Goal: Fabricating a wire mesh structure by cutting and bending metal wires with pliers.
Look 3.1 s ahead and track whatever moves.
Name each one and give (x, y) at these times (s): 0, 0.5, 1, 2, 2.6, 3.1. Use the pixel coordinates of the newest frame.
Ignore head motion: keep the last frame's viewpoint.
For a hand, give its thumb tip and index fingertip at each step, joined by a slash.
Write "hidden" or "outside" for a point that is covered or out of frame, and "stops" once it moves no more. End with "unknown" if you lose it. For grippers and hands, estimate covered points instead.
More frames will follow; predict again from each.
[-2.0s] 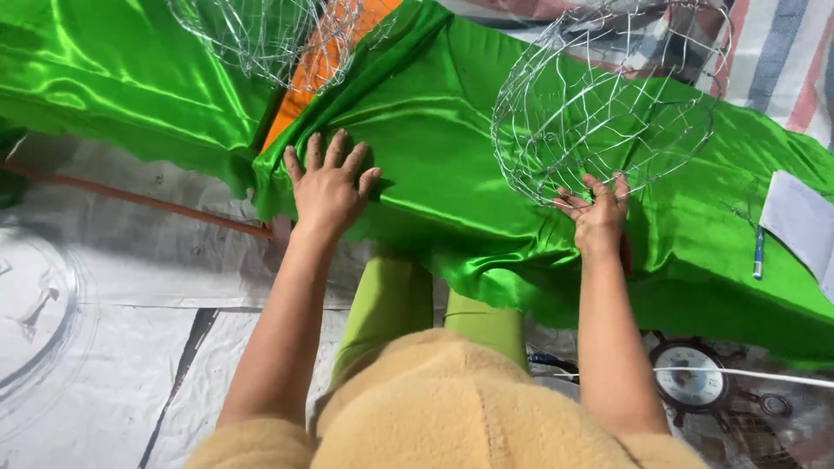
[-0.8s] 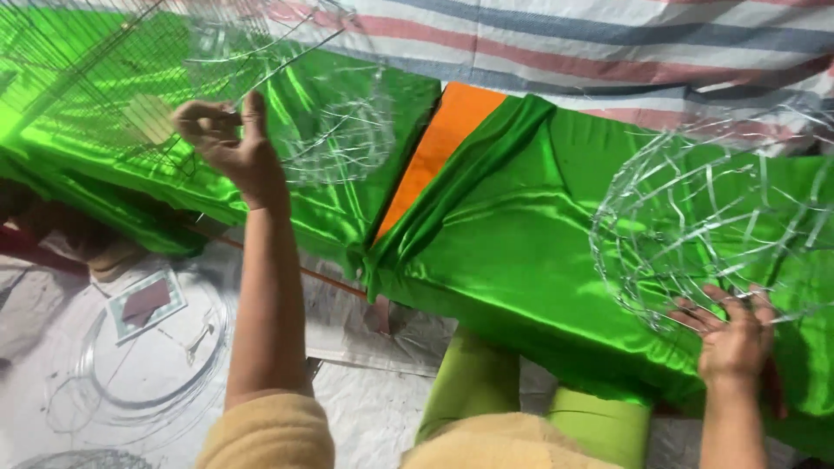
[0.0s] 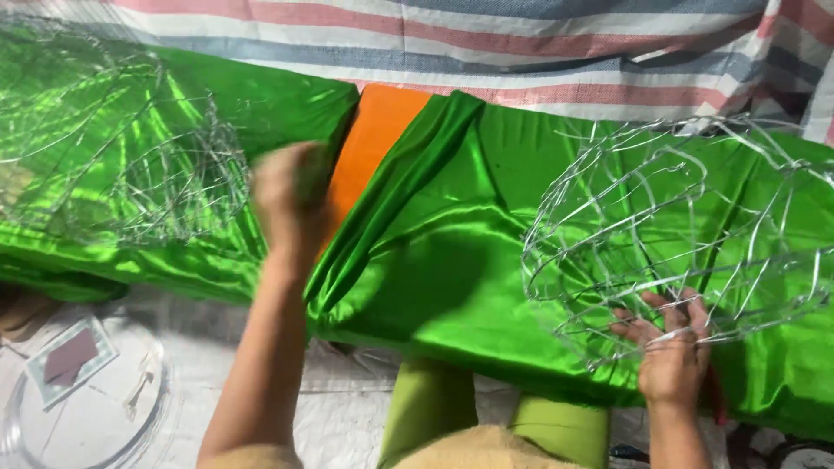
round wire mesh basket: (684, 237) (674, 281) (663, 246) (591, 208) (582, 233) (567, 242)
green satin cloth: (599, 261) (611, 263) (605, 259) (623, 251) (544, 255) (524, 288)
left hand: (320, 184)/(314, 146) (398, 134)/(391, 116) (366, 169)/(357, 149) (361, 284)/(341, 247) (324, 259)/(317, 236) (277, 376)/(249, 352)
right hand: (687, 311)/(686, 285) (668, 318)/(677, 298) (665, 312)/(675, 285) (632, 282)/(662, 268) (609, 289)/(654, 256) (602, 292)/(645, 251)

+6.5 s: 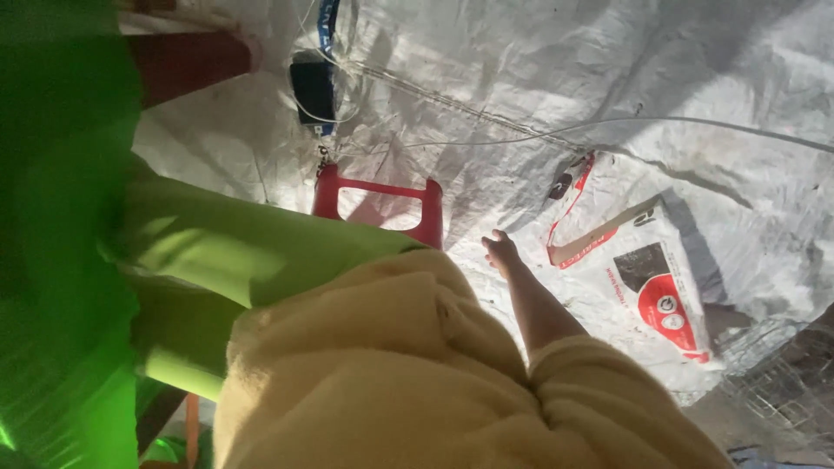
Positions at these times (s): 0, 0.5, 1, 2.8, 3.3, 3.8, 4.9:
right hand: (483, 237)/(496, 232) (497, 233)/(528, 231) (436, 251)/(441, 240) unknown

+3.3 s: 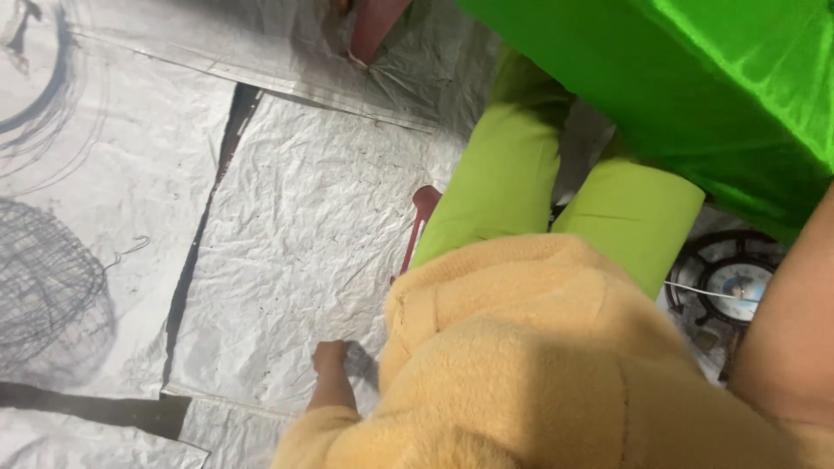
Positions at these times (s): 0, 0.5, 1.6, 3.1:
left hand: (345, 343)/(334, 348) (339, 196)/(340, 191) outside (718, 20)/outside

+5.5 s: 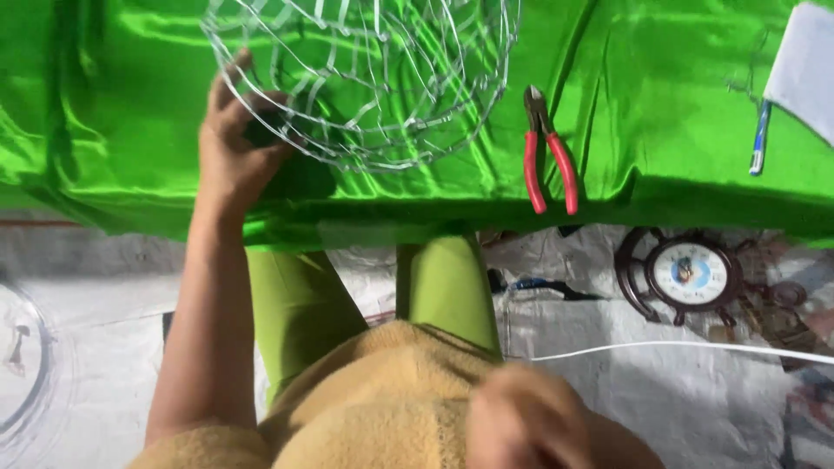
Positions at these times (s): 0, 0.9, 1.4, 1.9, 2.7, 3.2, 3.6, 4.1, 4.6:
round wire mesh basket: (365, 59) (372, 24) (376, 19) (371, 12) (357, 1) (371, 12) (367, 22) (385, 30) (396, 19)
left hand: (301, 143)/(287, 103) (308, 160)/(299, 121) (313, 155)/(304, 117) (310, 151)/(301, 115) (299, 149)/(288, 121) (305, 158)/(293, 120) (304, 163)/(291, 125) (316, 171)/(305, 135) (324, 169)/(320, 145)
right hand: (479, 427)/(451, 394) (461, 297)/(498, 249) (471, 291)/(497, 252) (453, 298)/(472, 263) (454, 295)/(477, 264) (463, 295)/(483, 263) (462, 295)/(483, 264) (445, 294)/(447, 265) (498, 120)/(544, 84)

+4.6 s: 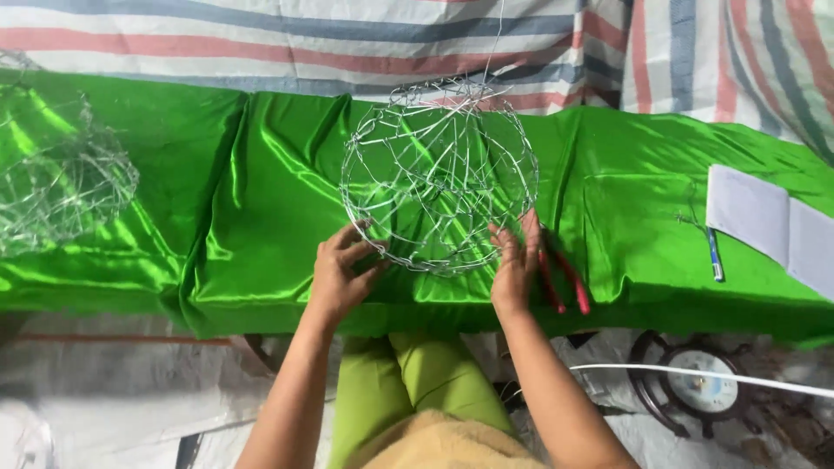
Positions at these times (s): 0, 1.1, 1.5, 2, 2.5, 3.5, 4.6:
round wire mesh basket: (440, 176) (436, 196) (420, 186) (413, 174) (413, 169) (423, 188) (405, 186)
green satin cloth: (534, 215) (539, 218) (509, 215) stops
left hand: (388, 265)/(389, 248) (283, 243)/(276, 225) (321, 164)/(319, 147) (333, 195)/(320, 157) (329, 202)/(317, 168) (279, 165)/(293, 155) (307, 168)/(327, 155)
right hand: (505, 234)/(532, 212) (534, 225)/(530, 206) (501, 220)/(503, 204) (493, 224)/(497, 203) (496, 238)/(502, 210) (506, 230)/(499, 210) (514, 224)/(492, 197)

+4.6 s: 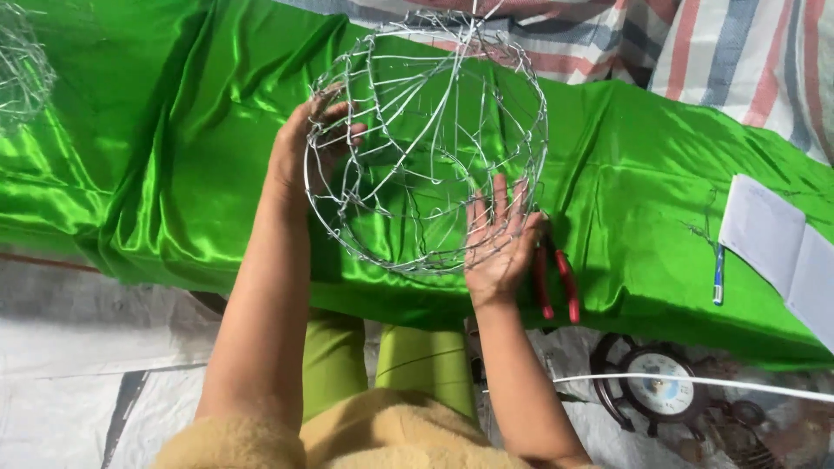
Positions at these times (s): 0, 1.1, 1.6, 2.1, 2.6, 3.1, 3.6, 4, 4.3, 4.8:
round wire mesh basket: (427, 146) (416, 155) (424, 148) (427, 153) (441, 134) (422, 132) (404, 127) (397, 133) (400, 144) (404, 148)
left hand: (311, 98)/(336, 85) (320, 91)/(324, 113) (350, 233)/(331, 215) (423, 243)/(388, 199) (431, 214)/(414, 175) (389, 174)/(365, 156) (356, 161)/(319, 112) (423, 230)/(409, 190) (447, 243)/(417, 227) (443, 247)/(420, 237)
right hand: (547, 219)/(525, 179) (510, 241)/(495, 248) (513, 239)/(502, 246) (505, 244)/(498, 251) (496, 238)/(487, 248) (462, 237)/(461, 254) (465, 235)/(450, 242) (421, 259)/(412, 261) (401, 275)/(390, 273) (407, 280)/(400, 279)

